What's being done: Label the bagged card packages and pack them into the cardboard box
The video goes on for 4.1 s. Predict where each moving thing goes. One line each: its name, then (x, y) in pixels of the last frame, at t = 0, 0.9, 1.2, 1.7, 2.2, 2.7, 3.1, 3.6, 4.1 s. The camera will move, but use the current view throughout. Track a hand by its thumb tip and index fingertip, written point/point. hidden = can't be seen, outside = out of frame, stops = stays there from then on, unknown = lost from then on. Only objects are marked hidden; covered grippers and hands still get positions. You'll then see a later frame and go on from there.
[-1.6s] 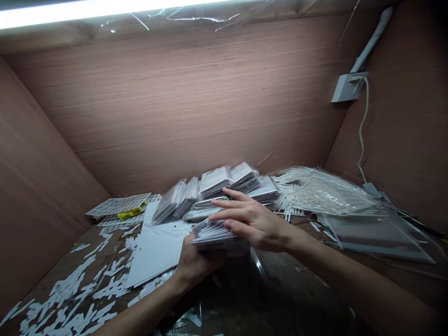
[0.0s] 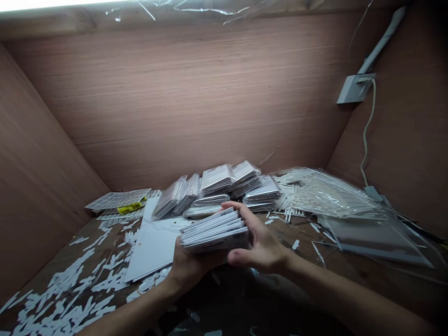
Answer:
stack of bagged card packages: (216, 233) (214, 235) (218, 244) (216, 237) (250, 210) (272, 207) (281, 232) (285, 230) (278, 226)
clear plastic bag: hidden hidden hidden hidden (228, 285) (232, 280) (235, 281) (236, 278) (231, 267)
left hand: (227, 252)/(219, 231) (221, 254)/(219, 237) (225, 258)/(223, 233) (223, 256)/(221, 236) (228, 263)/(230, 243) (241, 323)/(242, 288) (242, 329)/(242, 293) (241, 318)/(248, 306) (226, 296)/(229, 312)
right hand: (234, 254)/(223, 209) (227, 249)/(225, 226) (226, 246)/(232, 233) (223, 246)/(223, 235) (258, 199)/(254, 194) (283, 184)/(272, 178) (293, 198)/(277, 195) (297, 196)/(288, 196) (288, 194)/(270, 191)

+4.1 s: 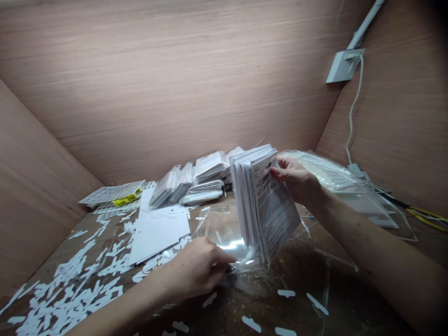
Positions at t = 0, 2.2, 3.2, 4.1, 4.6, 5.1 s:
stack of bagged card packages: (265, 202) (280, 184) (271, 256) (270, 266) (267, 261) (264, 240)
clear plastic bag: (225, 243) (171, 180) (200, 233) (196, 231) (197, 226) (196, 198)
left hand: (221, 267)/(225, 279) (159, 188)/(164, 179) (228, 252)/(240, 252) (227, 240)/(233, 227) (232, 247)/(242, 237) (171, 271)/(202, 250)
right hand: (272, 172)/(257, 171) (282, 155)/(275, 156) (258, 238)/(237, 215) (245, 254)/(229, 206) (247, 245)/(232, 212) (258, 222)/(246, 193)

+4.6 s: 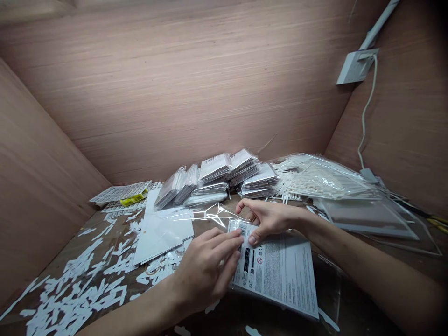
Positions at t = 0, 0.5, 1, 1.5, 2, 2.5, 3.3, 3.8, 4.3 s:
stack of bagged card packages: (273, 269) (270, 246) (260, 252) (253, 247) (234, 223) (230, 223) (228, 217) (228, 216) (232, 219)
clear plastic bag: (202, 229) (200, 201) (204, 211) (210, 218) (187, 214) (184, 220) (182, 216) (179, 217) (184, 218)
left hand: (237, 252)/(247, 242) (174, 275)/(206, 253) (231, 229)/(237, 232) (232, 238)/(230, 242) (209, 219)/(212, 217) (198, 213)/(217, 213) (199, 213)/(208, 212) (192, 213)/(203, 212) (200, 218)/(203, 220)
right hand: (252, 250)/(236, 215) (264, 227)/(251, 196) (246, 228)/(241, 206) (238, 230)/(235, 210) (223, 245)/(216, 222) (225, 240)/(216, 225) (224, 238)/(212, 219) stops

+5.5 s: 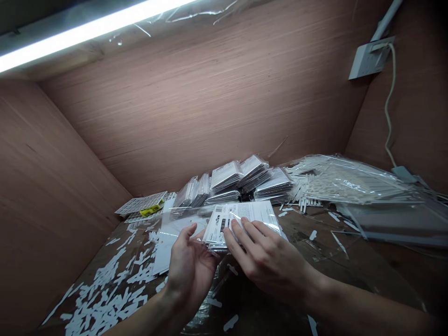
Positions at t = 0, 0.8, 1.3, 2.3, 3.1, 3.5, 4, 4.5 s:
stack of bagged card packages: (242, 227) (243, 229) (224, 211) (208, 212) (207, 213) (213, 209) (223, 206) (224, 209)
clear plastic bag: (196, 229) (196, 221) (178, 200) (168, 197) (182, 200) (195, 200) (200, 199) (208, 201)
left hand: (202, 223)/(222, 216) (223, 232)/(222, 241) (207, 221)/(209, 220) (204, 216)/(193, 199) (200, 211)/(202, 206) (170, 195)/(176, 188) (164, 194)/(153, 181) (171, 194)/(171, 191)
right hand: (239, 249)/(225, 230) (233, 251)/(222, 233) (254, 198)/(241, 185) (236, 208)/(227, 216) (236, 217)/(227, 214) (244, 210)/(235, 208) (248, 207)/(242, 207) (249, 208)/(244, 206)

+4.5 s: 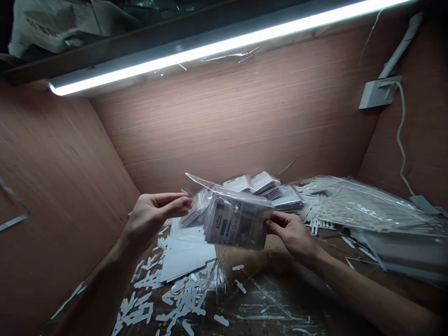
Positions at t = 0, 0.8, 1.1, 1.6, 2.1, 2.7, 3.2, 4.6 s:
stack of bagged card packages: (238, 220) (235, 219) (229, 221) (234, 216) (238, 222) (242, 225) (241, 228) (223, 216)
clear plastic bag: (224, 211) (219, 207) (217, 210) (223, 207) (227, 217) (230, 219) (228, 223) (216, 212)
left hand: (194, 201)/(192, 198) (212, 228)/(214, 198) (225, 224)/(222, 218) (192, 196)/(197, 195) (202, 214)/(195, 202) (200, 214)/(201, 205) (186, 204)/(194, 200) (226, 219)/(227, 216)
right hand: (263, 222)/(257, 219) (262, 224)/(253, 222) (258, 227)/(250, 226) (264, 218)/(256, 218) (265, 219)/(260, 221) (268, 219)/(266, 226) (268, 221)/(263, 224) (255, 228)/(249, 223)

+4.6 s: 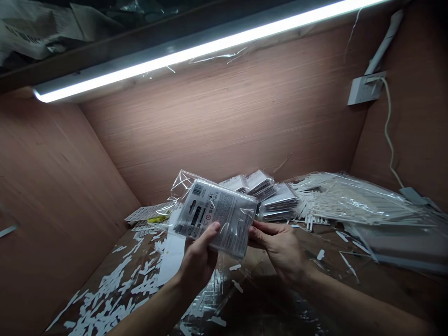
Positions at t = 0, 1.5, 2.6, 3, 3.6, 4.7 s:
stack of bagged card packages: (216, 217) (210, 217) (204, 222) (204, 219) (206, 221) (219, 237)
clear plastic bag: (209, 214) (208, 215) (205, 223) (208, 222) (212, 226) (226, 270)
left hand: (218, 220)/(220, 218) (217, 226)/(211, 209) (221, 233)/(220, 221) (222, 230)/(225, 224) (222, 230)/(228, 229) (202, 223)/(225, 219)
right hand: (247, 228)/(243, 223) (244, 233)/(236, 228) (242, 230)/(237, 227) (243, 228)/(236, 220) (239, 252)/(235, 249) (285, 218)/(260, 196)

